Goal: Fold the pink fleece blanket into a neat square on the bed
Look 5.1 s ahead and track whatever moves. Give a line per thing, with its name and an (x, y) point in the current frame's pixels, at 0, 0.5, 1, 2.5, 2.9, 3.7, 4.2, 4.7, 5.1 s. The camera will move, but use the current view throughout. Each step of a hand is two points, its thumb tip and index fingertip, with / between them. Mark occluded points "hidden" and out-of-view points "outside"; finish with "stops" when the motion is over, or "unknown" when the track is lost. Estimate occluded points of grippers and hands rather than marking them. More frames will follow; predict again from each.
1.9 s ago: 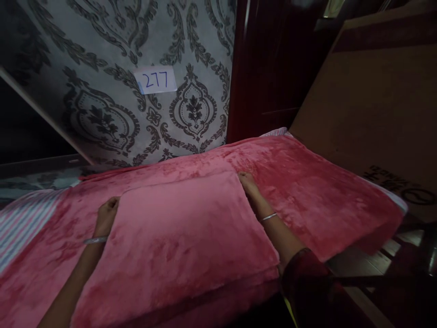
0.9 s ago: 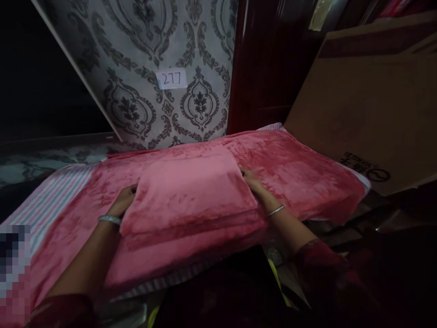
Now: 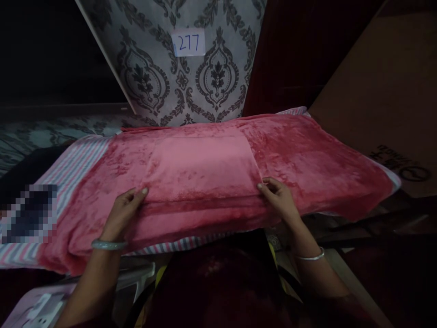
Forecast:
left hand: (150, 190)/(139, 203) (145, 195)/(141, 205) (186, 181)/(175, 162) (179, 178)/(178, 168) (182, 153)/(175, 144) (202, 178)/(202, 164) (214, 214)/(219, 194) (210, 215)/(216, 194) (190, 213)/(194, 193)
right hand: (260, 184)/(260, 185) (262, 190)/(263, 194) (224, 183)/(226, 165) (219, 153)/(223, 145) (219, 153)/(223, 145) (216, 152)/(213, 146) (199, 160)/(193, 150) (201, 147)/(199, 141) (175, 183)/(163, 175)

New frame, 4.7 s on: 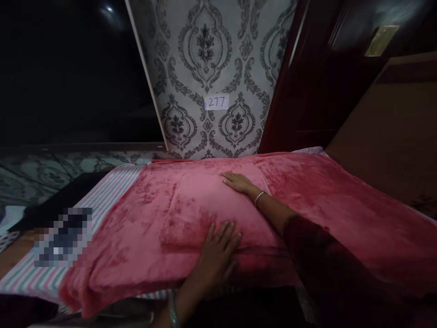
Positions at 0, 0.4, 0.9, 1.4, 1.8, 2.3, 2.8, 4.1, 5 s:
left hand: (232, 258)/(240, 235) (210, 253)/(217, 230) (217, 256)/(217, 234) (198, 246)/(198, 228) (197, 249)/(196, 230) (190, 245)/(193, 227) (232, 215)/(242, 207) (267, 194)/(272, 192) (269, 177)/(270, 171)
right hand: (223, 181)/(220, 174) (198, 216)/(187, 206) (202, 181)/(200, 177) (185, 211)/(176, 202) (183, 190)/(180, 183) (188, 188)/(185, 178) (234, 236)/(225, 216) (248, 240)/(238, 219) (254, 254)/(244, 229)

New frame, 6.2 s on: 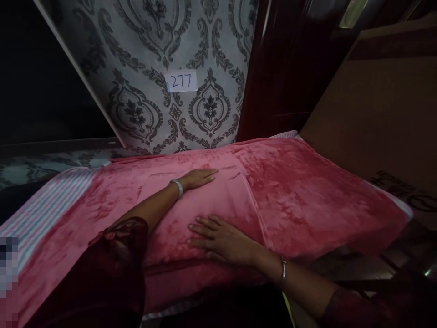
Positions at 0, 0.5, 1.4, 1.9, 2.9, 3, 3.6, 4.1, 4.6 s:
right hand: (203, 259)/(188, 244) (204, 253)/(191, 242) (179, 181)/(176, 177) (160, 207)/(150, 201) (154, 176)/(153, 170) (152, 176)/(151, 167) (236, 236)/(227, 216) (233, 235)/(225, 219) (227, 240)/(216, 222)

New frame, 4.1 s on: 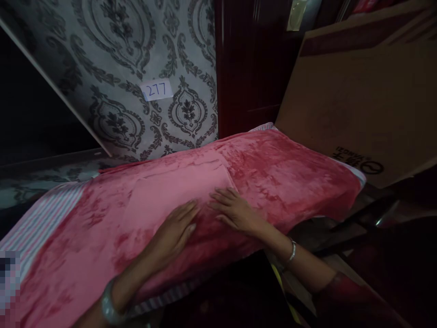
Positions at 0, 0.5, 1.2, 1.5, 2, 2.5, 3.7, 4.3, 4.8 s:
folded pink fleece blanket: (179, 206) (179, 206) (179, 206) (179, 206) (185, 208) (184, 207) (184, 208) (167, 181) (185, 211)
left hand: (192, 225)/(203, 208) (221, 184)/(226, 173) (209, 168)/(208, 158) (148, 214)/(140, 196) (133, 229)/(122, 217) (122, 235)/(118, 218) (129, 252)/(131, 230) (52, 176)/(67, 176) (133, 183)/(129, 187)
right hand: (216, 218)/(208, 206) (212, 224)/(202, 210) (215, 220)/(205, 207) (241, 197)/(239, 185) (236, 198)/(242, 186) (244, 201)/(240, 186) (239, 216)/(231, 200) (239, 146)/(239, 143) unknown

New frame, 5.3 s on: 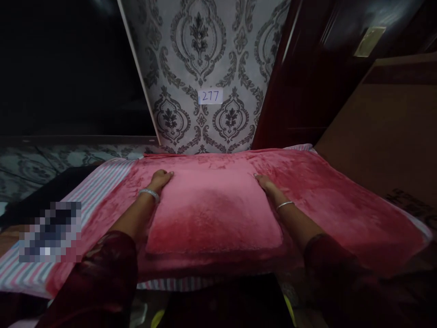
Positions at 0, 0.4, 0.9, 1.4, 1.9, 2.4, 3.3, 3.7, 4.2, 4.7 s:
left hand: (177, 173)/(173, 174) (234, 243)/(246, 231) (228, 244)/(246, 230) (230, 243)/(246, 231) (205, 258)/(221, 238) (206, 261)/(222, 240) (187, 262)/(198, 237) (187, 259)/(197, 235) (183, 251)/(194, 232) (159, 206)/(158, 201)
right hand: (250, 170)/(248, 175) (217, 209)/(204, 203) (231, 178)/(226, 173) (235, 169)/(232, 165) (197, 209)/(184, 199) (199, 178)/(197, 175) (172, 191)/(165, 185) (174, 176)/(172, 177) (227, 176)/(224, 165) (269, 205)/(263, 198)

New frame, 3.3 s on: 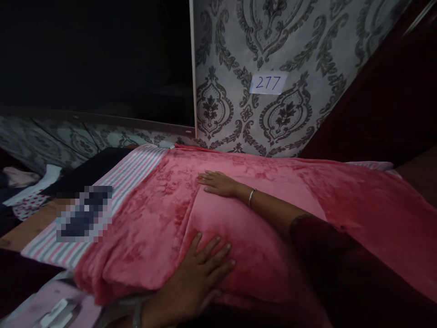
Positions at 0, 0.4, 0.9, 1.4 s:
left hand: (218, 287)/(236, 264) (218, 284)/(235, 260) (214, 273)/(233, 258) (192, 210)/(189, 201)
right hand: (202, 190)/(195, 181) (205, 173)/(201, 172) (278, 189)/(273, 172) (338, 244)/(321, 227)

